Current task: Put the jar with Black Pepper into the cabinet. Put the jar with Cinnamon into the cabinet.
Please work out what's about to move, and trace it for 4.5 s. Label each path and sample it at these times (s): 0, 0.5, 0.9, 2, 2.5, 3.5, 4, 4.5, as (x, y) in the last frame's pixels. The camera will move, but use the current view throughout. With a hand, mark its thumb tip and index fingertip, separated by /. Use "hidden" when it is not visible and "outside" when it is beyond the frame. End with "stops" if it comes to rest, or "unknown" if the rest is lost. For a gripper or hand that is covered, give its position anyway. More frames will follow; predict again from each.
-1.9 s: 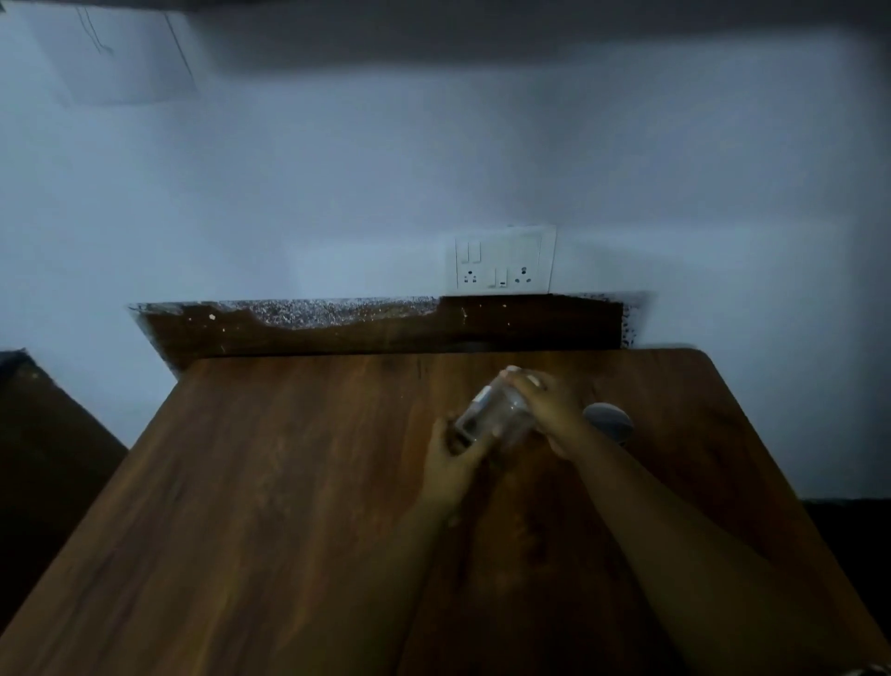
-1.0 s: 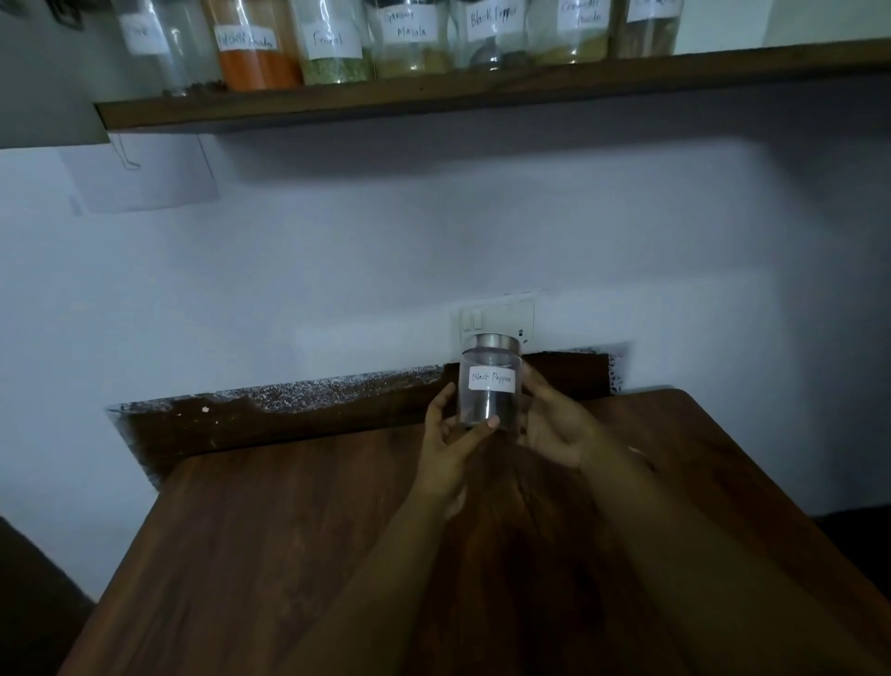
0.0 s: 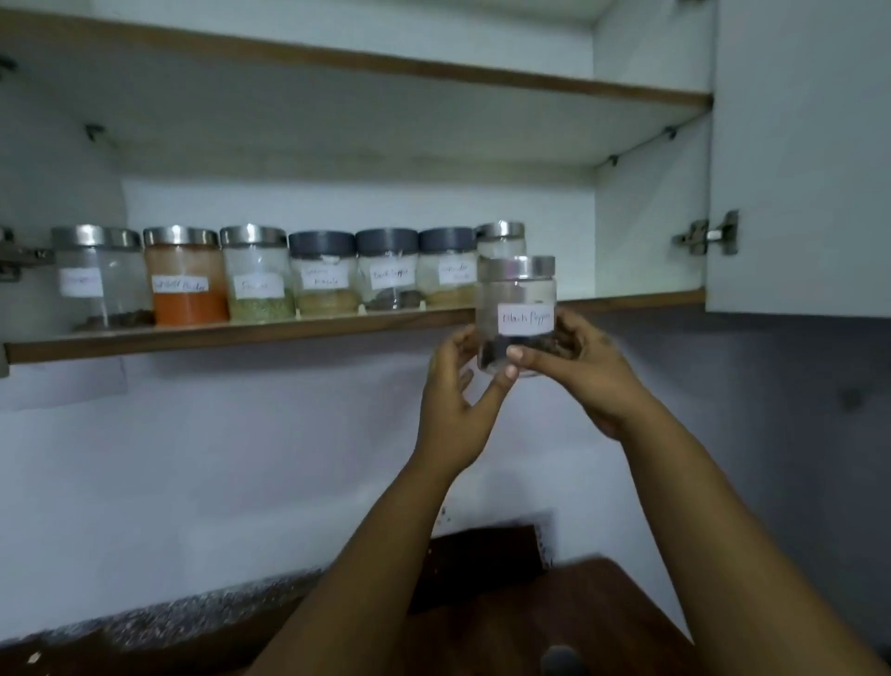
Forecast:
Black Pepper jar with steel lid: (517, 315) (566, 256) (557, 259) stops
Cinnamon jar with steel lid: (561, 662) (561, 662) (561, 662) (561, 662) outside (546, 623) (559, 609) (567, 518)
left hand: (511, 367)/(484, 330) (510, 298)/(502, 298) (504, 301)/(498, 306) (527, 502)/(504, 453) outside/(484, 672) (583, 648)/(519, 613) (578, 638)/(537, 596) (585, 560)/(534, 511)
right hand: (513, 354)/(524, 310) (556, 282)/(573, 276) (551, 287)/(562, 276) (578, 506)/(590, 465) outside/(550, 638) (531, 588)/(533, 572) (560, 558)/(536, 564) (597, 575)/(563, 484)

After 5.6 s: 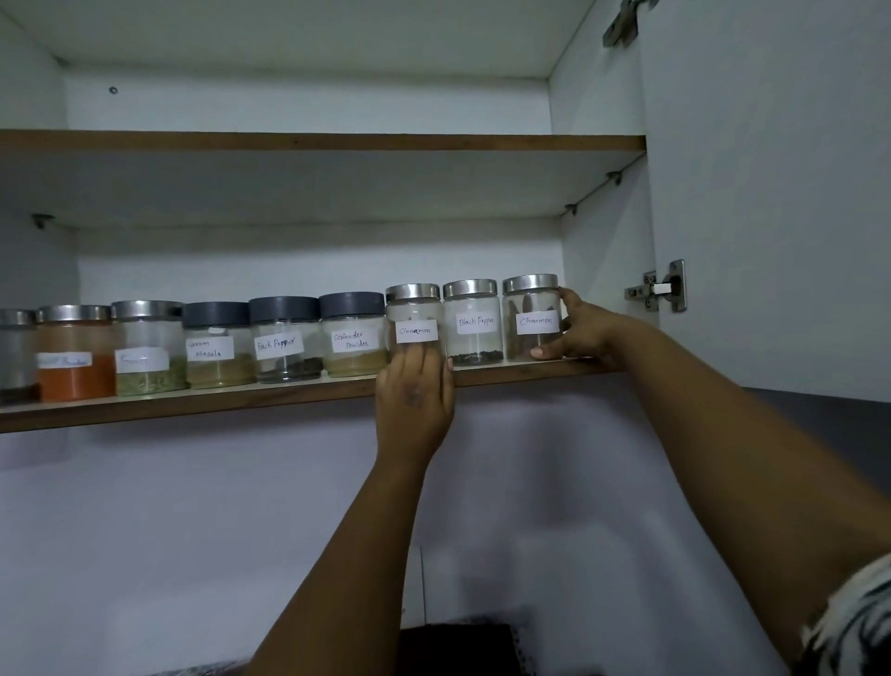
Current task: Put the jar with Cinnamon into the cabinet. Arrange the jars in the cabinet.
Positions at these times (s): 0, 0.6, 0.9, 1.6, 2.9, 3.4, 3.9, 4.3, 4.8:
Cloves jar with steel lid: (17, 357) (17, 357) (17, 357) (17, 357) (56, 360) (75, 358) (93, 356) (76, 347) (76, 347)
Red Chilli Powder jar with steel lid: (75, 353) (75, 353) (75, 353) (75, 353) (99, 354) (120, 353) (138, 352) (137, 341) (137, 341)
left hand: (439, 361)/(433, 373) (438, 363)/(433, 374) (439, 363)/(434, 371) (345, 403)/(345, 377) (28, 317)/(45, 308) unknown
right hand: (533, 362)/(548, 291) (537, 365)/(559, 306) (534, 354)/(585, 300) (360, 424)/(365, 384) (91, 310)/(95, 299) unknown

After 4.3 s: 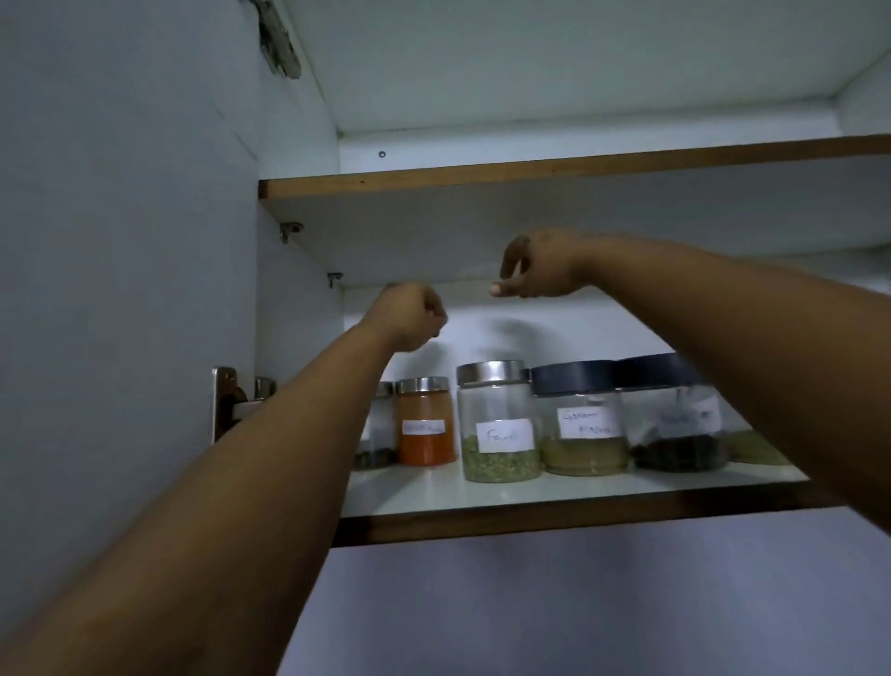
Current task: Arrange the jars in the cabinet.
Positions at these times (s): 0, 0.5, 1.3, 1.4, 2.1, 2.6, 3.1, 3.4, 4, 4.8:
Garam Masala jar with grey lid: (579, 418) (580, 420) (543, 415) (542, 415) (546, 421) stops
Black Pepper jar with grey lid: (671, 413) (671, 413) (671, 413) (671, 413) (671, 413) (671, 413) (682, 412) (653, 412) (622, 411) (628, 411)
Coriander Powder jar with grey lid: (753, 443) (753, 443) (753, 443) (753, 443) (753, 443) (753, 443) (755, 407) (709, 409) (666, 409) (660, 408)
left hand: (441, 316)/(443, 317) (521, 381)/(508, 362) (495, 388)/(492, 369) (494, 388)/(494, 369) (510, 344)/(495, 341) (673, 307)/(668, 314) (695, 385)/(664, 364) (660, 388)/(637, 368) (627, 393)/(609, 377) (635, 369)/(618, 347)
right hand: (490, 293)/(508, 285) (580, 377)/(578, 371) (531, 386)/(548, 373) (531, 384)/(549, 374) (518, 340)/(513, 325) (743, 300)/(718, 290) (754, 357)/(738, 354) (713, 367)/(707, 368) (657, 379)/(661, 378) (658, 364)/(643, 355)

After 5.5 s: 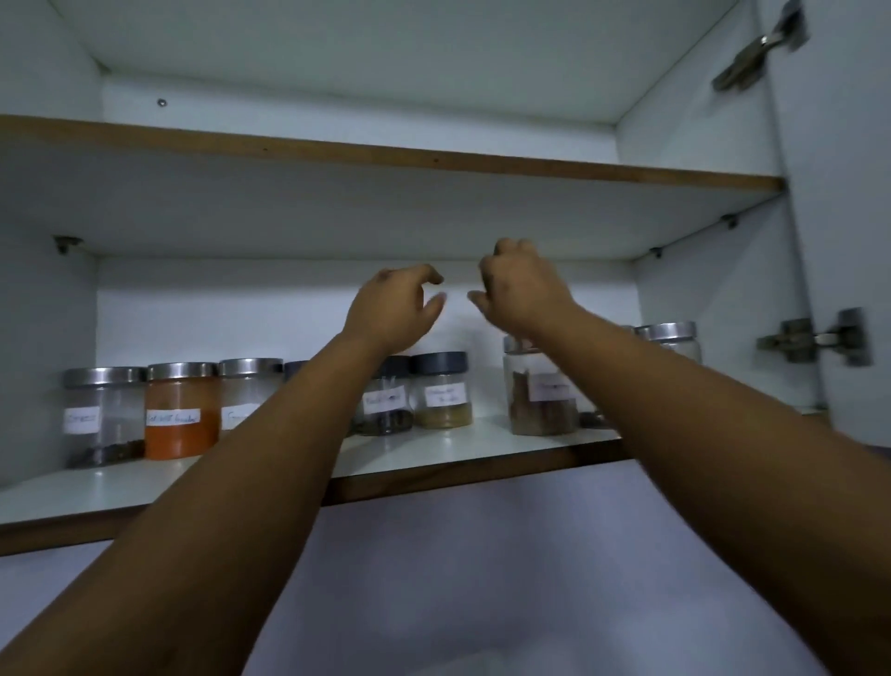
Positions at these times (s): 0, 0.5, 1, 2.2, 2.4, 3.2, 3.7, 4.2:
Black Pepper jar with steel lid: (590, 414) (625, 378) (585, 382) (544, 382) stops
Cinnamon jar with steel lid: (670, 344) (670, 344) (670, 344) (670, 344) (670, 344) (670, 344) (671, 372) (602, 376)
Cinnamon jar with steel lid: (540, 389) (562, 383) (532, 383) (499, 383) stops
left hand: (443, 294)/(438, 272) (564, 325)/(542, 306) (539, 355)/(522, 335) (506, 343)/(487, 326) (475, 359)/(432, 335) (515, 290)/(502, 289) (635, 433)/(648, 444) (645, 412)/(637, 440)
right hand: (472, 285)/(485, 271) (605, 325)/(600, 319) (579, 340)/(569, 339) (552, 358)/(530, 333) (550, 356)/(530, 333) (563, 284)/(555, 265) (642, 315)/(651, 326) (599, 359)/(587, 335)

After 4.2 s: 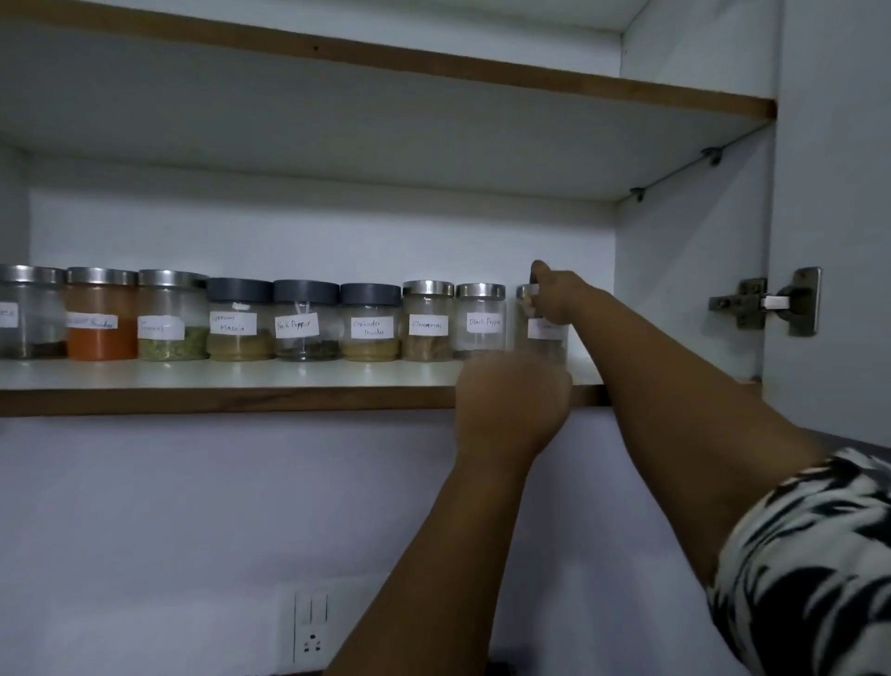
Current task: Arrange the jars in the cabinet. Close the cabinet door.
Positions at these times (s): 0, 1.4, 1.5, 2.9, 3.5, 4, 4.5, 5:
wooden cabinet door with key: (835, 216) (835, 216) (835, 216) hidden outside (611, 139) (578, 152) (594, 68)
right hand: (540, 306)/(536, 280) (548, 335)/(578, 294) (561, 343)/(564, 330) unknown

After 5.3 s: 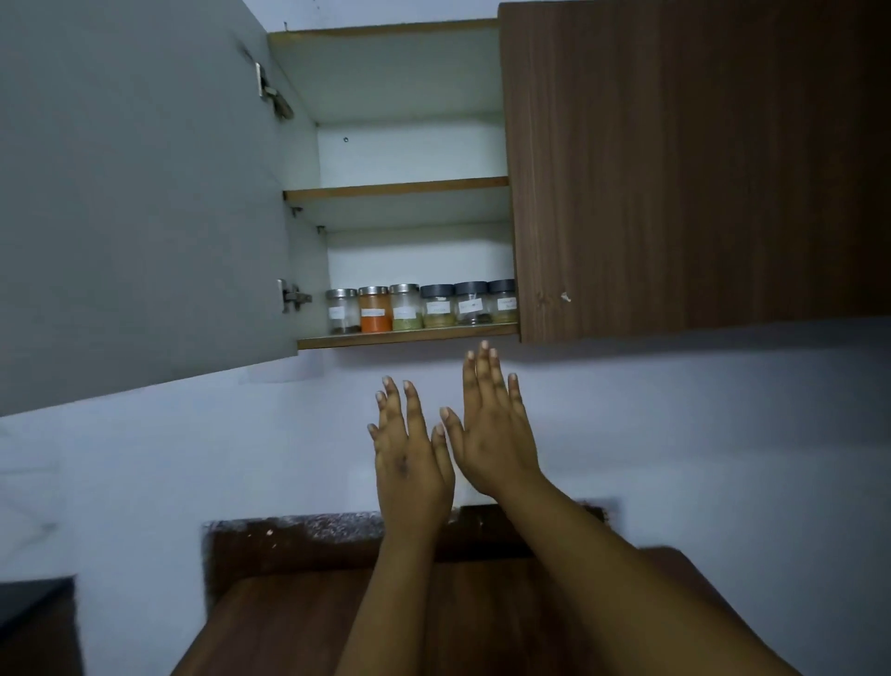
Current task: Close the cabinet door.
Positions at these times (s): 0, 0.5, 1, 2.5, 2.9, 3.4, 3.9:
plain wooden cabinet door: (146, 195) (146, 195) (85, 119) (384, 185) (388, 206) (384, 222) (384, 226)
left hand: (437, 426)/(407, 386) outside outside (501, 376)/(501, 345) (510, 342)/(494, 310) (507, 336)/(495, 308) (505, 337)/(498, 310)
right hand: (450, 404)/(474, 352) (84, 335)/(121, 236) outside (496, 317)/(512, 270) (509, 317)/(520, 281) (517, 310)/(531, 282) (515, 315)/(533, 286)

